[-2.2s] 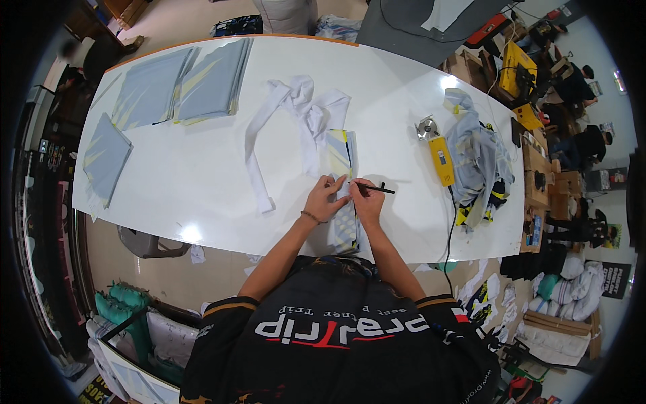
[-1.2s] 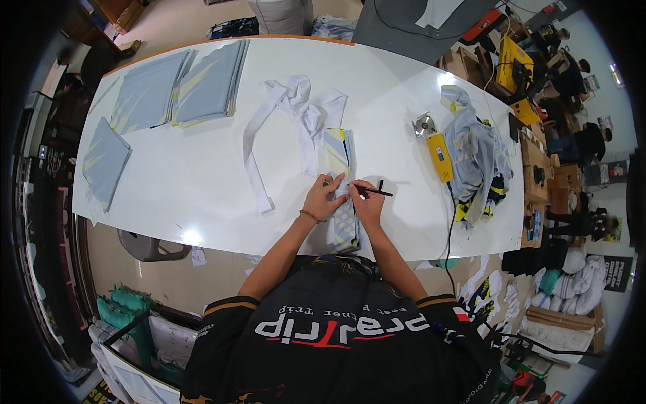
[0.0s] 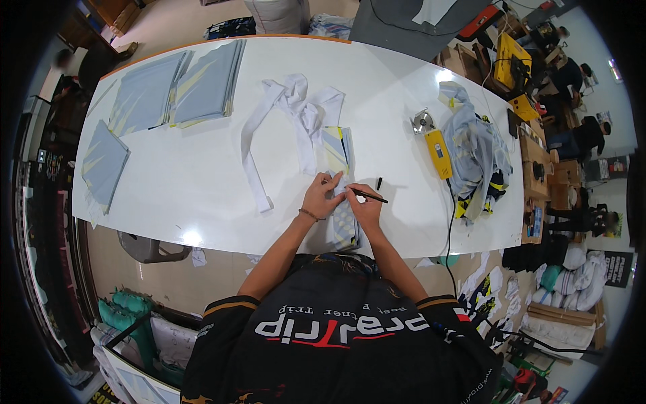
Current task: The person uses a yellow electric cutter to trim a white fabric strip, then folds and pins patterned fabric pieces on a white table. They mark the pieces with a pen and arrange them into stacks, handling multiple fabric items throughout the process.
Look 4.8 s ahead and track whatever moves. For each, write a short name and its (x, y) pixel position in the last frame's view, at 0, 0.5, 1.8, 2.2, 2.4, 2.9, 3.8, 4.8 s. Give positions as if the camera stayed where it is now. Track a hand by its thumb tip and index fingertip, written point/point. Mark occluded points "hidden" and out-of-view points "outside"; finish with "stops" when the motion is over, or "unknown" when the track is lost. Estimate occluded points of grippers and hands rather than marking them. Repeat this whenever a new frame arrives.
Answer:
black marker pen: (367, 195) (370, 196) (386, 204) (377, 228) (381, 228) (375, 226) (384, 95) hidden
narrow tied bundle of grey-yellow fabric: (339, 188) (340, 187) (341, 186) (346, 183) (373, 130) (386, 55) stops
left hand: (345, 197)/(342, 173) (345, 197)/(342, 173) (346, 197)/(329, 170) (354, 194)/(338, 178) (382, 140)/(377, 113) (353, 134)/(350, 118) (269, 186)/(259, 172) (179, 207)/(176, 202)
right hand: (349, 192)/(350, 187) (350, 192)/(352, 188) (380, 193)/(376, 191) (373, 218)/(371, 216) (376, 220)/(375, 218) (372, 226)/(377, 215) (382, 90)/(383, 86) (341, 94)/(348, 79)

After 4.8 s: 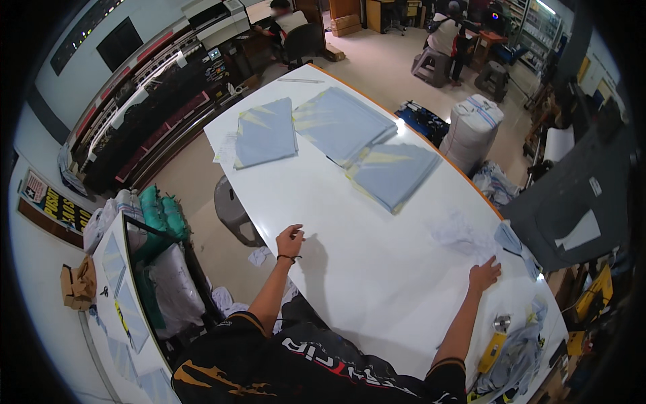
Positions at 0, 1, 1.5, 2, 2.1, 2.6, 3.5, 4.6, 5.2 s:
folded grey fabric piece with yellow spikes: (265, 133) (265, 133) (265, 133) (265, 133) (265, 133) (265, 133) (269, 131) (273, 164) (318, 238)
left hand: (302, 232)/(303, 226) (287, 199)/(289, 202) (291, 189)/(292, 190) (295, 177)/(296, 174) (294, 177)/(296, 175) (297, 176)/(298, 175) (295, 172)/(294, 172) (265, 139)/(276, 149) (305, 295)/(293, 293)
right hand: (474, 261)/(487, 253) (306, 168)/(312, 169) (319, 180)/(320, 180) (395, 135)/(401, 133) (393, 135)/(400, 132) (387, 120)/(393, 122) (296, 153)/(300, 161) (375, 162)/(373, 165) (391, 283)/(392, 288)

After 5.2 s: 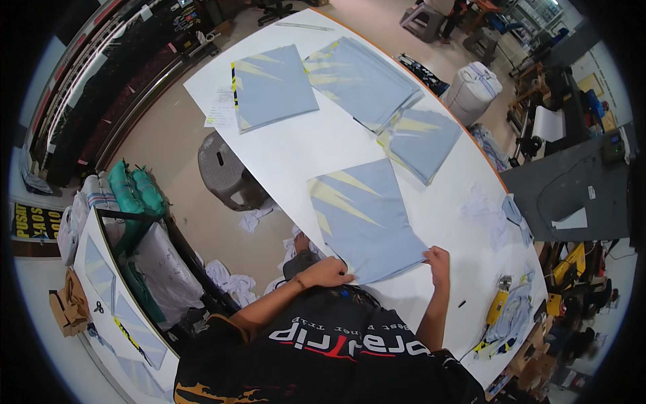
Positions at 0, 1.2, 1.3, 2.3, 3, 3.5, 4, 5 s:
left hand: (353, 279)/(336, 278) (321, 206)/(317, 199) (321, 207)/(317, 200) (342, 215)/(346, 203) (359, 227)/(368, 215) (306, 195)/(301, 187) (330, 198)/(324, 194) (285, 131)/(263, 119)
right hand: (426, 254)/(426, 257) (332, 212)/(335, 205) (332, 212)/(335, 204) (355, 207)/(359, 196) (379, 208)/(377, 194) (405, 232)/(417, 224) (415, 218)/(420, 216) (398, 220)/(405, 215)

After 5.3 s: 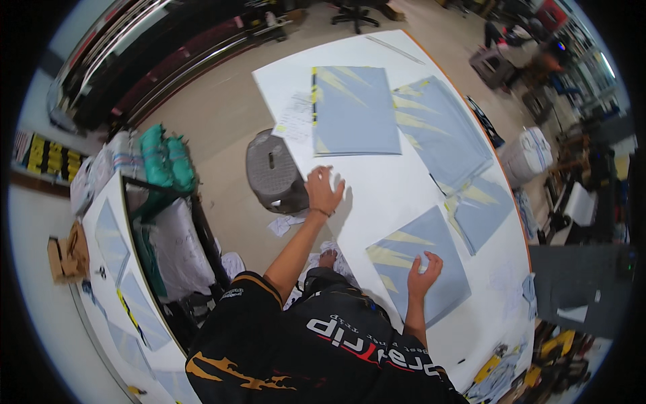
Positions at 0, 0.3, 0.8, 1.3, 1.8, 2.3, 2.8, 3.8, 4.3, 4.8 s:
grey jersey panel with navy-yellow dotted trim: hidden (184, 387) (184, 387) (184, 387) (184, 387) (184, 387) (184, 387) (193, 376) stops
left hand: (343, 184)/(331, 168) (325, 260)/(321, 252) (292, 358)/(289, 358) (298, 372)/(300, 372) (274, 389)/(278, 388) (274, 382)/(278, 380) (255, 375)/(261, 373) outside (187, 398)/(186, 399) (183, 396)/(182, 397)
right hand: (419, 260)/(426, 255) (373, 260)/(376, 251) (293, 366)/(296, 366) unknown

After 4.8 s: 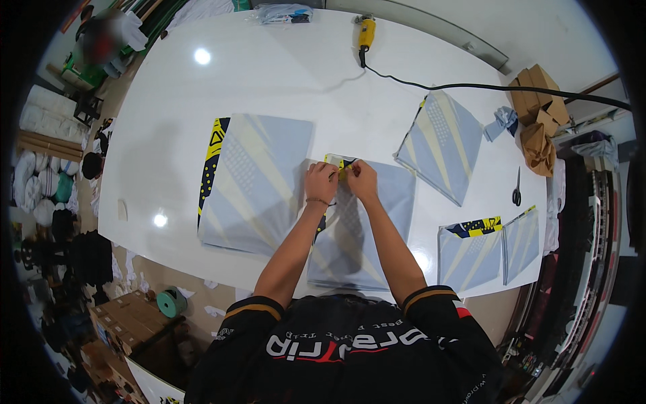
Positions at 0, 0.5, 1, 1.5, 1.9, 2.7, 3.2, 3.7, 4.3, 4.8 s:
grey jersey panel with navy-yellow dotted trim: (361, 222) (361, 224) (363, 224) (363, 223) (360, 227) (367, 225) (363, 227) (363, 226) (384, 234) (396, 237)
left hand: (337, 174)/(335, 170) (355, 200)/(355, 192) (351, 216)/(355, 198) (338, 223)/(343, 211) (324, 238)/(318, 229) (307, 268)/(297, 260) (301, 275)/(297, 272) (295, 282)/(291, 274) (315, 278)/(316, 268) (314, 271)/(317, 265)
right hand: (350, 169)/(354, 168) (366, 197)/(367, 182) (377, 209)/(374, 201) (388, 215)/(386, 207) (357, 176)/(356, 165) (392, 261)/(405, 255) (355, 277)/(362, 266) (319, 277)/(322, 270) (447, 265)/(445, 264) (464, 283)/(462, 282)

